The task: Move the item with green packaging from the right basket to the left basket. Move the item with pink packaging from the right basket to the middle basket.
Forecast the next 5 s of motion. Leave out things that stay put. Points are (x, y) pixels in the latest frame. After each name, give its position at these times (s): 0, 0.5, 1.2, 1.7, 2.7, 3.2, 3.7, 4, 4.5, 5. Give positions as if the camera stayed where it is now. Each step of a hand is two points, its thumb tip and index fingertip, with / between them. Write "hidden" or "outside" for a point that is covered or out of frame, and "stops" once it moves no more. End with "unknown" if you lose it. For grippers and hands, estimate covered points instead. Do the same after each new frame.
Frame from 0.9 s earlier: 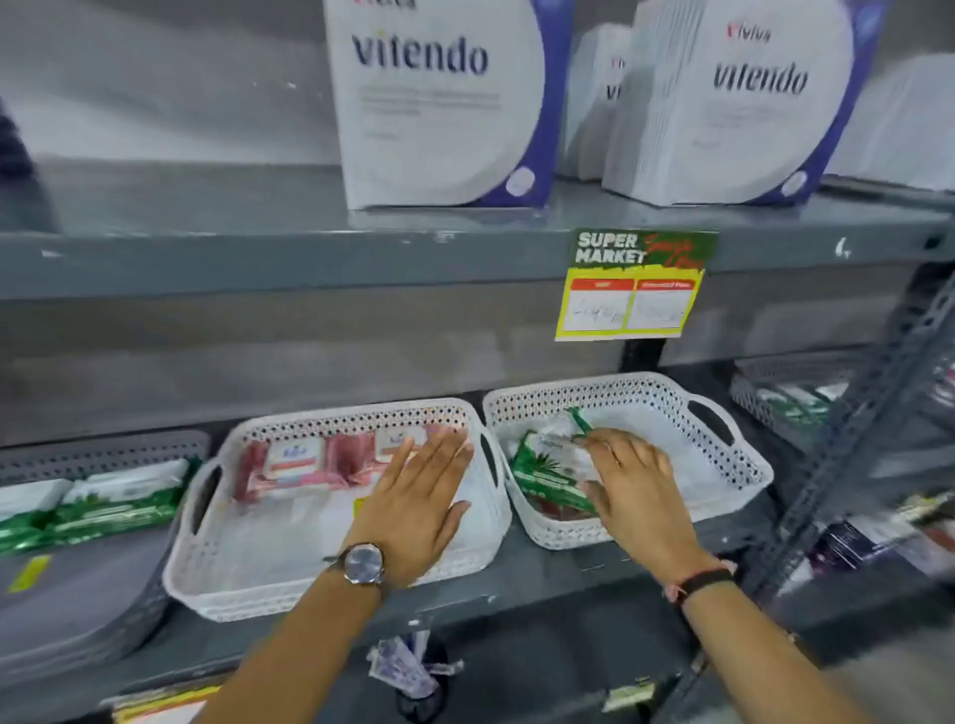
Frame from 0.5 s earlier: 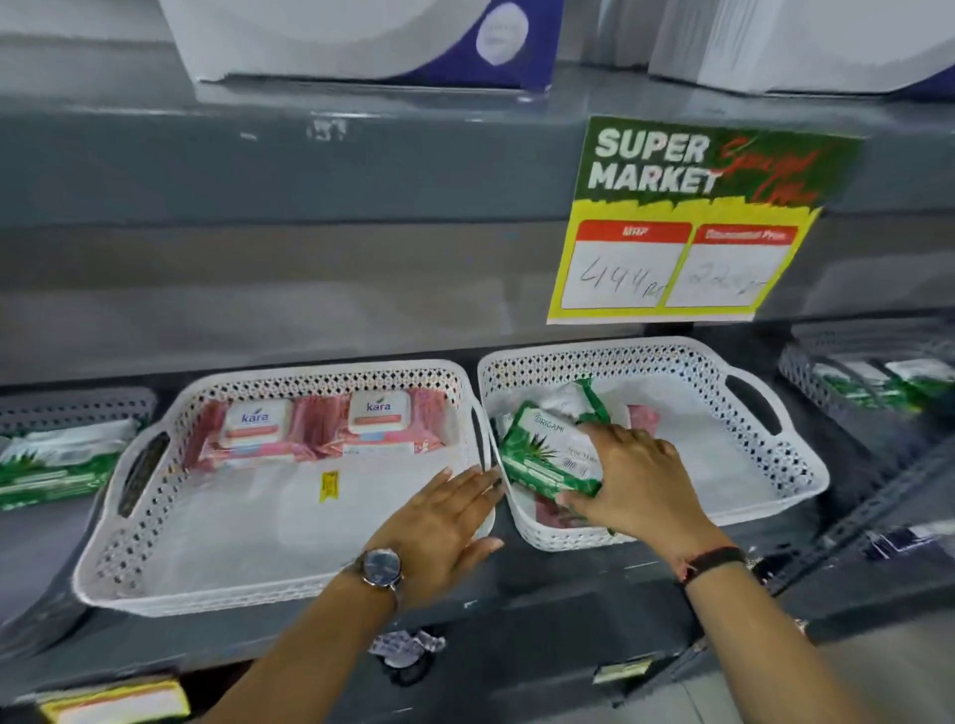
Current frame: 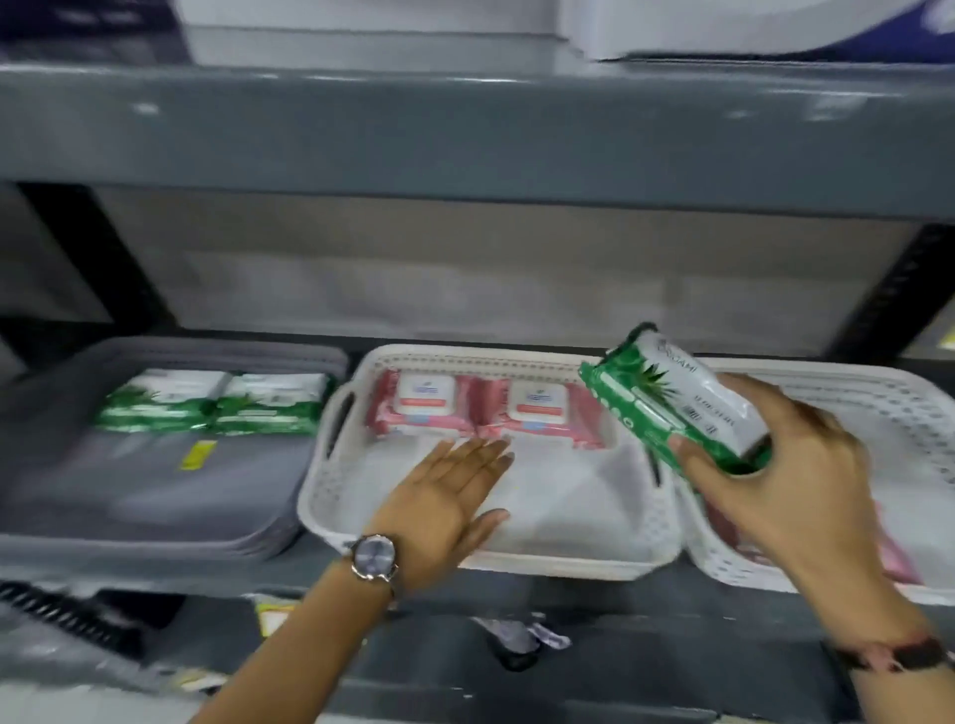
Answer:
green aloe wipes pack: (679, 400) (156, 403) (148, 444) stops
green aloe wipes pack: (756, 433) (756, 433) (756, 433) (721, 454) (316, 342) (234, 422) (247, 437) stops
pink Kara wipes pack: (892, 555) (892, 555) (892, 555) (892, 555) (892, 555) (892, 555) (892, 555) (796, 527) (774, 468) (448, 446)
left hand: (515, 492)/(497, 459) (26, 515)/(50, 498) (294, 478)/(311, 439) (678, 543)/(641, 514) (157, 478)/(174, 446) (70, 504)/(114, 469) (408, 506)/(396, 478) (456, 528)/(426, 493) (429, 520)/(407, 484) (388, 501)/(376, 473)
right hand: (672, 441)/(719, 383) (177, 434)/(192, 391) (409, 389)/(415, 359) (761, 472)/(746, 397) (314, 376)/(342, 304) (234, 457)/(259, 395) (593, 404)/(579, 369) (785, 559)/(747, 472) (752, 502)/(751, 414) (452, 482)/(448, 404)

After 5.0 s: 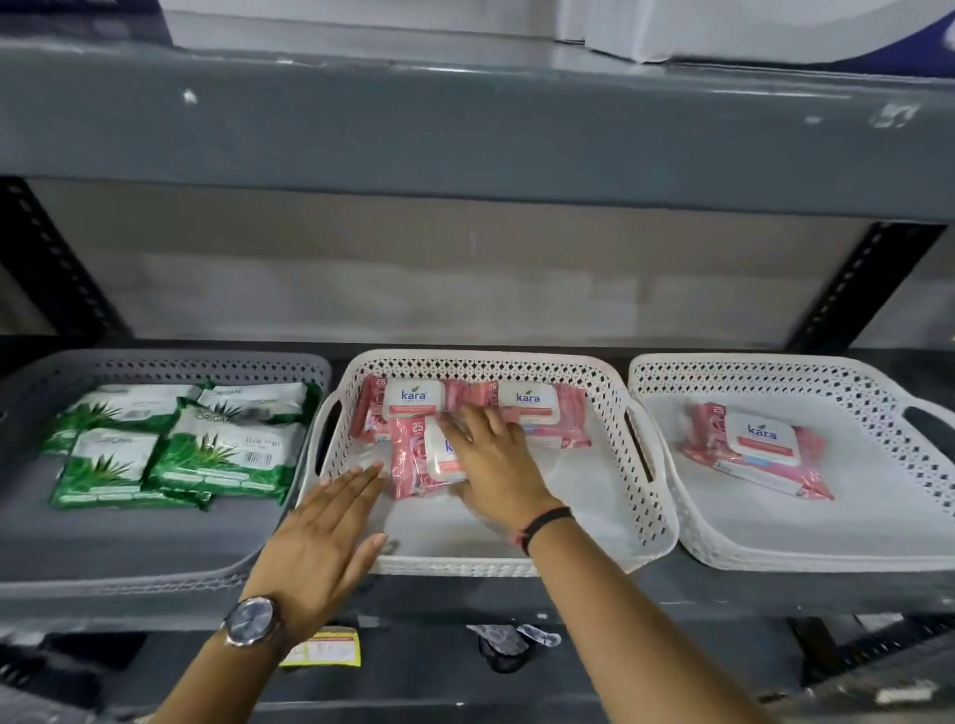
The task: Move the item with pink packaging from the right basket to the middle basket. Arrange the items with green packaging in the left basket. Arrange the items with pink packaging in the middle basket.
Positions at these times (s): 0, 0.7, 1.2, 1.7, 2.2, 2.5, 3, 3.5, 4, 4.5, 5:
green aloe wipes pack: (109, 467) (109, 467) (109, 467) (109, 467) (109, 467) (128, 465) (89, 470) (95, 477) stops
green aloe wipes pack: (227, 455) (227, 455) (227, 455) (227, 455) (227, 455) (219, 451) (206, 477) (215, 481) stops
pink Kara wipes pack: (755, 448) (751, 440) (647, 343) (548, 445) (567, 457) (567, 457) (567, 457) (567, 457) (567, 457) (567, 457) (556, 453)
left hand: (394, 513)/(372, 485) (401, 519)/(372, 490) (395, 512)/(372, 490) (394, 513)/(377, 482) (114, 470)/(115, 395) (147, 497)/(175, 412) (93, 504)/(130, 419) (97, 432)/(132, 391) (153, 420)/(144, 380) (313, 401)/(318, 350) (461, 481)/(474, 401)
right hand: (448, 488)/(441, 410) (715, 458)/(719, 412) (644, 385)/(656, 304) (504, 499)/(520, 401) (222, 470)/(234, 381) (225, 484)/(214, 399) (211, 495)/(195, 428) (167, 434)/(199, 387) (196, 419)/(228, 384) (401, 358)/(401, 335) (541, 486)/(536, 401)

